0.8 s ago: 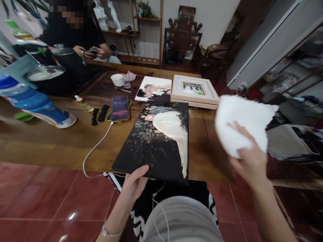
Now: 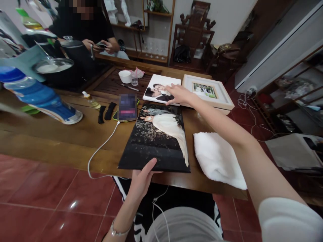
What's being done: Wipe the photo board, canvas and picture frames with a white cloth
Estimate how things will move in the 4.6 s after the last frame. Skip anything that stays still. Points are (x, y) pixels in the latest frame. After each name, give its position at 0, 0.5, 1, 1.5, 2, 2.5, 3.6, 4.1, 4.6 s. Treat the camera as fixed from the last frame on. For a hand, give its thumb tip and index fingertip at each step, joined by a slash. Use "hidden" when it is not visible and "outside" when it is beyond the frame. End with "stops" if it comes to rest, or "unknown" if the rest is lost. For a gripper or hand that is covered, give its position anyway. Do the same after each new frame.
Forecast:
black wedding photo board with white back: (157, 136) (154, 135) (154, 133) (156, 118) (156, 106) (149, 106) (161, 101) (164, 102) (160, 102)
white wedding portrait canvas: (161, 89) (162, 89) (162, 88) (161, 81) (161, 80) (160, 89) (164, 85) stops
left hand: (155, 157)/(148, 147) (150, 154)/(140, 146) (148, 153)/(140, 146) (156, 141)/(146, 136) (157, 120)/(148, 119) (160, 110)/(154, 109) (164, 98)/(164, 101) (163, 98)/(163, 102) (175, 101)/(174, 107)
right hand: (167, 103)/(165, 90) (166, 105)/(160, 93) (167, 103)/(160, 91) (168, 90)/(157, 81) (167, 82)/(160, 79) (164, 100)/(158, 93) (166, 102)/(160, 95) (212, 87)/(208, 83) (222, 99)/(225, 101)

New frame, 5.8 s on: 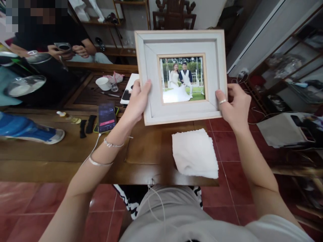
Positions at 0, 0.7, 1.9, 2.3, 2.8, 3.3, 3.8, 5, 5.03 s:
white cloth: (194, 153) (197, 150) (213, 125) (186, 138) (197, 120) (203, 111) (193, 114) (193, 117) (195, 117)
light wooden frame with garden wedding photo: (182, 78) (133, 122) (159, 148) (159, 144) (162, 143) (166, 142) stops
left hand: (151, 78)/(149, 82) (95, 134)/(99, 130) (136, 148)/(133, 147) (138, 141)/(137, 140) (141, 142)/(139, 133) (147, 144)/(151, 133) (148, 143)/(150, 132) (149, 148)/(153, 137) (149, 148)/(153, 137)
right hand: (217, 91)/(218, 89) (181, 176)/(182, 168) (201, 152)/(202, 156) (188, 158)/(175, 156) (200, 143)/(189, 139) (202, 134)/(193, 128) (194, 131)/(183, 123) (194, 135)/(186, 125) (195, 135)/(189, 125)

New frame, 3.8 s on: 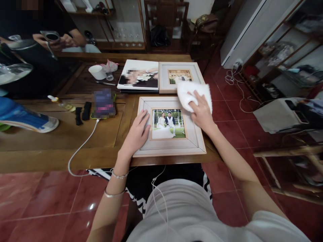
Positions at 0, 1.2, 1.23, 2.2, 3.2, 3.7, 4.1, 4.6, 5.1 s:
white cloth: (194, 96) (194, 99) (196, 99) (234, 94) (191, 94) (193, 98) (199, 136) (192, 95) (193, 136)
left hand: (150, 125)/(152, 114) (152, 129)/(155, 119) (152, 129)/(155, 119) (154, 127)/(157, 119) (149, 129)/(158, 119) (152, 119)/(155, 110) stops
right hand: (196, 111)/(185, 104) (197, 115)/(188, 105) (198, 115)/(191, 105) (253, 88)/(261, 81) (192, 109)/(180, 103) (191, 112)/(181, 104) (200, 153)/(183, 146) (188, 108)/(179, 102) (196, 156)/(180, 151)

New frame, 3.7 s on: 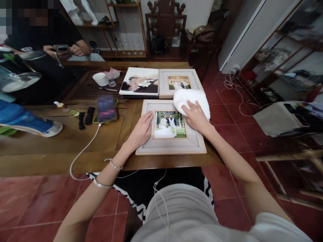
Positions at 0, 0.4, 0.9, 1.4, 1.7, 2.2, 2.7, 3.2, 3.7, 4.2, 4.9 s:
white cloth: (192, 103) (198, 139) (191, 100) (192, 139) (193, 106) (191, 136) (193, 100) (194, 134) (191, 103) (190, 141) (187, 107)
right hand: (190, 116)/(180, 109) (200, 156)/(183, 149) (187, 112)/(178, 106) (195, 159)/(179, 155) (187, 120)/(179, 113) (193, 156)/(179, 153) (189, 113)/(183, 106) (199, 153)/(183, 153) (185, 117)/(178, 109) (192, 159)/(176, 159) (185, 120)/(173, 117)

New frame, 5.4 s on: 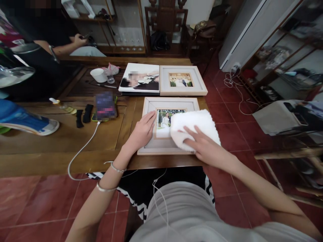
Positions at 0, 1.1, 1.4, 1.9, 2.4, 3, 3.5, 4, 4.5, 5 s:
white cloth: (194, 129) (192, 116) (188, 100) (188, 140) (186, 102) (184, 132) (182, 108) (182, 133) (170, 106) (181, 135)
right hand: (202, 146)/(183, 144) (193, 132)/(176, 126) (187, 114)/(173, 111) (197, 159)/(176, 158) (186, 117)/(170, 113) (187, 150)/(168, 146) (181, 123)/(166, 118) (183, 150)/(165, 147) (164, 120)/(153, 116) (173, 153)/(165, 153)

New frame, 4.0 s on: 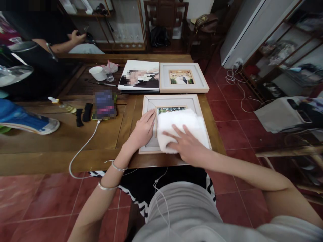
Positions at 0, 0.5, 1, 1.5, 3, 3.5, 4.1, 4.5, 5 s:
white cloth: (182, 131) (171, 104) (182, 133) (210, 112) (206, 108) (209, 129) (202, 117) (197, 116) (194, 115)
left hand: (154, 123)/(158, 112) (151, 119)/(153, 105) (156, 122)/(157, 110) (157, 123)/(158, 112) (156, 123)/(159, 114) (155, 123)/(158, 115) (155, 122)/(158, 114) stops
right hand: (184, 148)/(165, 146) (164, 118)/(153, 115) (174, 152)/(165, 151) (216, 118)/(205, 115) (210, 122)/(195, 122) (213, 145)/(194, 141) (200, 132)/(186, 129) (197, 131)/(181, 125) (194, 130)/(180, 128)

